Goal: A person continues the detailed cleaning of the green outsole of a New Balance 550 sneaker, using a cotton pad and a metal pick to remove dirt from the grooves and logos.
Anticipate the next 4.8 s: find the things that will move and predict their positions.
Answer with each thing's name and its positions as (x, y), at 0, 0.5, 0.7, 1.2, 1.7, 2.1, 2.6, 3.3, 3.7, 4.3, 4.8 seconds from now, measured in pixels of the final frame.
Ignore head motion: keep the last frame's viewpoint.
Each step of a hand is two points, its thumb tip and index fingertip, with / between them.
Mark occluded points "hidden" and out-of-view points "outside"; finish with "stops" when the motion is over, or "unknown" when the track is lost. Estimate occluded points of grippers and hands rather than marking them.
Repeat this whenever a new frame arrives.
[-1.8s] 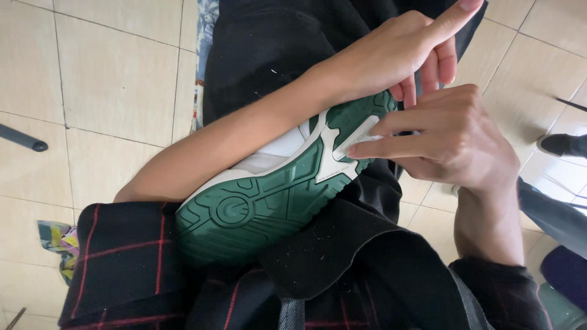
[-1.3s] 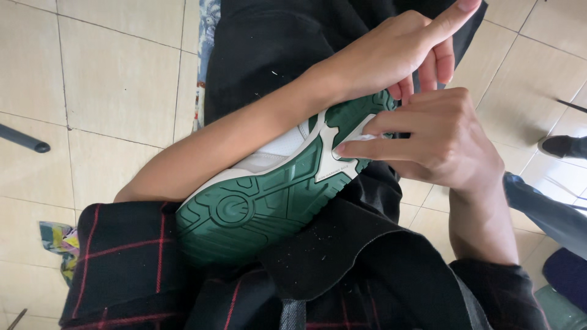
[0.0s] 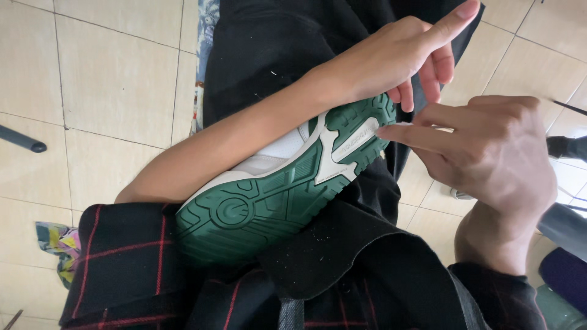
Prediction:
white cotton pad: (396, 126) (383, 129) (383, 128) (384, 129) (357, 144) (368, 136) (391, 119) (379, 119) (374, 121) (369, 123) (364, 136)
left hand: (466, 5)/(442, 91) (464, 7)/(443, 89) (465, 6)/(441, 90) (465, 8)/(442, 90) (468, 9)/(440, 88) (468, 9)/(439, 88) (468, 14)/(441, 90) stops
right hand: (401, 115)/(383, 133) (404, 112)/(362, 136) (397, 109)/(365, 137) (399, 109)/(365, 139) (364, 130)/(342, 149) (386, 112)/(353, 143) (400, 109)/(375, 131) (400, 100)/(384, 115) (394, 104)/(380, 119) (394, 100)/(376, 120) (373, 117)/(344, 140)

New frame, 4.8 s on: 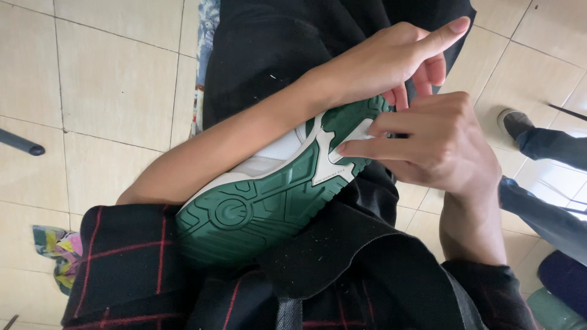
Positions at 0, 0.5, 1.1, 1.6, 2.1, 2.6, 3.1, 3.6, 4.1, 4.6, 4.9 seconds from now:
green-soled white sneaker: (279, 191) (279, 190) (277, 190) (276, 190) (283, 184) (290, 140) (265, 173) (268, 176) (266, 178) (260, 175) (259, 180)
white cotton pad: (362, 138) (361, 143) (374, 121) (352, 144) (498, 78) (469, 89) (419, 69) (420, 72) (415, 69) (422, 57) (427, 50)
left hand: (463, 22)/(436, 90) (462, 22)/(435, 92) (462, 21)/(435, 92) (458, 22)/(433, 88) (452, 99)/(419, 119) (391, 37)/(365, 22) (435, 94)/(441, 68) (427, 96)/(405, 67) (433, 59)/(423, 55) (432, 62)/(412, 55) (425, 94)/(435, 41)
right hand: (371, 120)/(342, 143) (380, 123)/(346, 147) (392, 102)/(377, 120) (358, 129)/(333, 149) (504, 75)/(508, 61) (470, 87)/(481, 74) (422, 74)/(426, 72) (410, 78)/(426, 64) (415, 73)/(432, 58) (419, 70)/(427, 64) (422, 62)/(435, 65)

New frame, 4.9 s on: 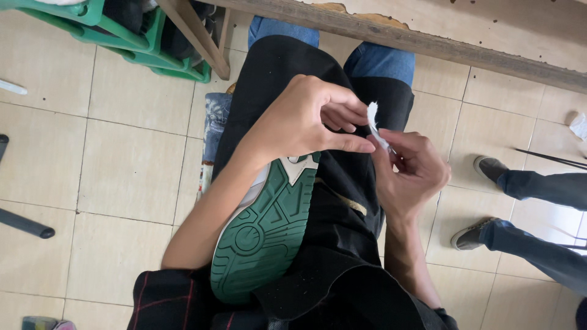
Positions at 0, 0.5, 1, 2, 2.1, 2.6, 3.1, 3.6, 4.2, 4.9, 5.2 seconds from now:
green-soled white sneaker: (265, 226) (262, 222) (264, 217) (286, 260) (284, 255) (286, 254) (286, 254) (284, 253) (282, 253) (285, 253) (283, 246)
white cotton pad: (375, 126) (364, 123) (366, 134) (349, 235) (352, 223) (353, 219) (356, 219) (358, 215) (370, 215) (347, 222) (377, 201)
left hand: (373, 155)/(376, 122) (360, 134)/(370, 120) (367, 139)/(362, 136) (388, 235)/(381, 219) (381, 217)/(385, 214) (381, 217)/(386, 211) (382, 220)/(387, 211) (381, 213)/(384, 207) (385, 223)/(376, 203) (375, 214)/(376, 209) (400, 190)/(384, 196)
right hand: (374, 133)/(383, 135) (373, 128)/(371, 126) (335, 147)/(384, 117) (364, 233)/(343, 236) (379, 209)/(346, 223) (382, 202)/(349, 216) (363, 207)/(348, 216) (371, 209)/(353, 216) (393, 197)/(377, 212) (376, 204)/(350, 219) (397, 189)/(386, 197)

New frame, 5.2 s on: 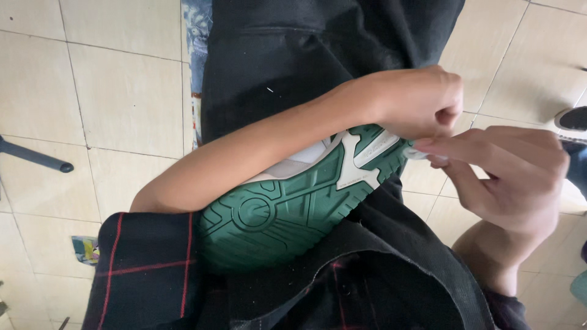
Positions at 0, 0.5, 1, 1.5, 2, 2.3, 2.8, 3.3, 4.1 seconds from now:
white cotton pad: (417, 152) (383, 172) (382, 170) (461, 135) (507, 95) (502, 117) (499, 125) (494, 126) (491, 125)
thin metal pick: hidden hidden hidden hidden hidden (477, 171) (452, 201) (446, 206) (442, 214)
left hand: (445, 135)/(423, 142) (430, 157)/(425, 149) (430, 155)/(423, 145) (515, 106)/(462, 123) (496, 94)/(466, 109) (498, 116)/(457, 124) (497, 120)/(453, 127) (493, 121)/(454, 131) (489, 123)/(452, 132)
right hand: (447, 136)/(432, 149) (407, 165)/(383, 173) (401, 173)/(381, 170) (488, 130)/(476, 130) unknown

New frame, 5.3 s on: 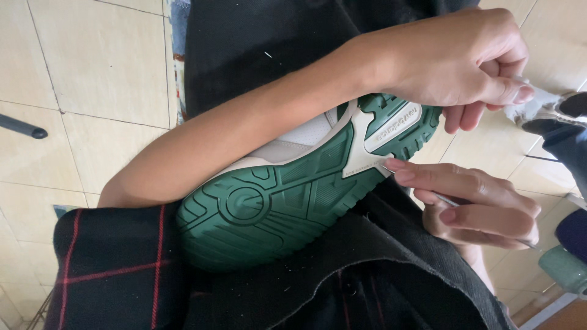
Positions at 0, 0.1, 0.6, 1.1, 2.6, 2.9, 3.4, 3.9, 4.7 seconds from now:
thin metal pick: (456, 204) (460, 204) (469, 194) (468, 173) (470, 184) (471, 184) (467, 193) (463, 186) (463, 173)
right hand: (435, 215)/(432, 201) (449, 215)/(409, 178) (433, 209)/(437, 184) (444, 188)/(455, 189) (453, 207)/(398, 171) (424, 183)/(420, 170) (431, 200)/(431, 179) (442, 195)/(433, 183) (424, 178)/(424, 172)

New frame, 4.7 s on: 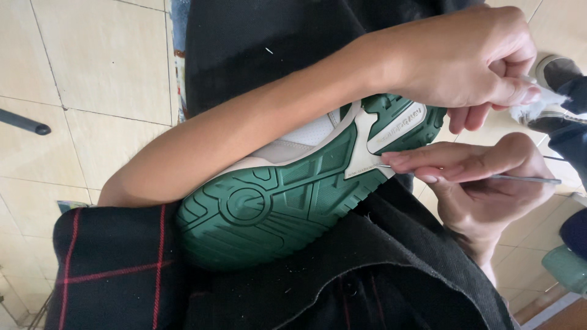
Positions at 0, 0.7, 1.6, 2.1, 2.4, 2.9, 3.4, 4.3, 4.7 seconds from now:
white cotton pad: (537, 104) (538, 103) (537, 106) (539, 103) (537, 104) (535, 107) (536, 103) (510, 113) (510, 115)
thin metal pick: (468, 173) (465, 154) (460, 161) (466, 171) (463, 208) (472, 216) (480, 172) (471, 202) (451, 216)
left hand: (538, 99)/(493, 111) (537, 101)/(490, 107) (541, 103)/(483, 106) (540, 101)/(492, 111) (537, 99)/(491, 112) (537, 103)/(492, 113) (541, 101)/(494, 112) (514, 107)/(454, 106) (512, 103)/(467, 95)
right hand: (428, 178)/(428, 172) (411, 155)/(427, 159) (409, 167)/(431, 171) (417, 167)/(431, 179) (422, 210)/(423, 197) (424, 207)/(427, 206) (434, 152)/(422, 167) (417, 212)/(411, 189) (429, 214)/(387, 176)

